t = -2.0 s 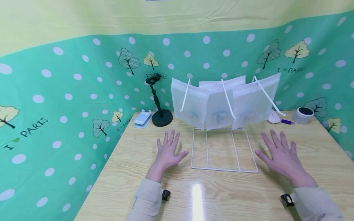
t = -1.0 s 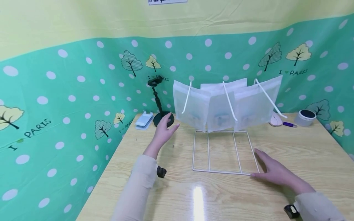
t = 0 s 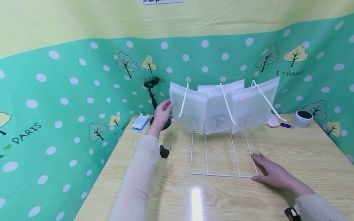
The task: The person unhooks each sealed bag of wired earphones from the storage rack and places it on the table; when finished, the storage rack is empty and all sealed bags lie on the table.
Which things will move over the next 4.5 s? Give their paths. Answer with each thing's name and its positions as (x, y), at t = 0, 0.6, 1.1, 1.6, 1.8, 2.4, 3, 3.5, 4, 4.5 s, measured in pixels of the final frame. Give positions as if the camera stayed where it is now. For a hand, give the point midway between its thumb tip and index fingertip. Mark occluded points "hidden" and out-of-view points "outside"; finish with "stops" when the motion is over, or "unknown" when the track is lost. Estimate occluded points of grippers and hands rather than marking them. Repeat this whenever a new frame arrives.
white sealed earphone bag: (188, 108) (189, 110) (187, 111) (187, 113) (187, 114) (186, 122) (185, 133) (180, 138) (151, 132) (163, 149)
left hand: (170, 101) (169, 109) (167, 110) (166, 112) (166, 113) (163, 122) (159, 133) (152, 138) (127, 137) (142, 146)

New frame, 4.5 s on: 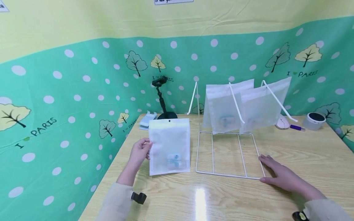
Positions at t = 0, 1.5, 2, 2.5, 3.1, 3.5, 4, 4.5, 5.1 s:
white sealed earphone bag: (170, 147) (177, 153) stops
left hand: (150, 143) (177, 132) (204, 120) (209, 114) (211, 112) (211, 113) (208, 113) stops

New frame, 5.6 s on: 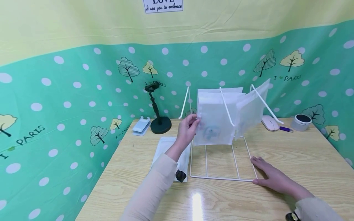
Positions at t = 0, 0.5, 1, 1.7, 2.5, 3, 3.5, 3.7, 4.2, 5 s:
white sealed earphone bag: (217, 119) (218, 124) (218, 132) (221, 142) (222, 144) (168, 126) (129, 127) (128, 137) (128, 152) (135, 158)
left hand: (198, 119) (197, 125) (195, 134) (195, 145) (187, 146) (137, 132) (104, 132) (103, 137) (109, 146) (117, 152)

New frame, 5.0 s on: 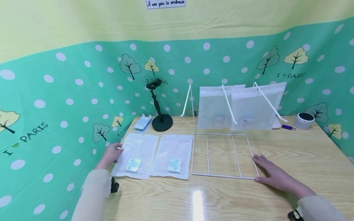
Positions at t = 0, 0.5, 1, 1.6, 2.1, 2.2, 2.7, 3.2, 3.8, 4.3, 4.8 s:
left hand: (119, 150) (116, 151) (145, 138) (190, 161) (195, 165) stops

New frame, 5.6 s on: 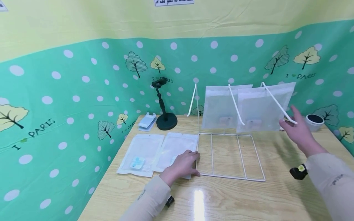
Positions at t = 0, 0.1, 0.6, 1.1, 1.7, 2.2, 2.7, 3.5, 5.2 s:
white sealed earphone bag: (263, 109) (263, 109) (265, 110) (267, 113) (270, 117) (272, 123) (279, 132) (292, 149) (326, 151)
right hand: (287, 111) (286, 110) (284, 110) (287, 115) (291, 118) (296, 124) (305, 132) (320, 147) (351, 159)

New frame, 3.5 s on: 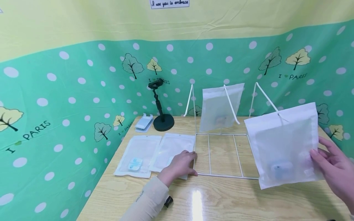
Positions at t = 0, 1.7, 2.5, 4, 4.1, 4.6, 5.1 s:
white sealed earphone bag: (285, 147) (318, 148) (288, 156) (277, 160) stops
right hand: (311, 144) (341, 155) (316, 153) (278, 138) (271, 134) (248, 116) (241, 112)

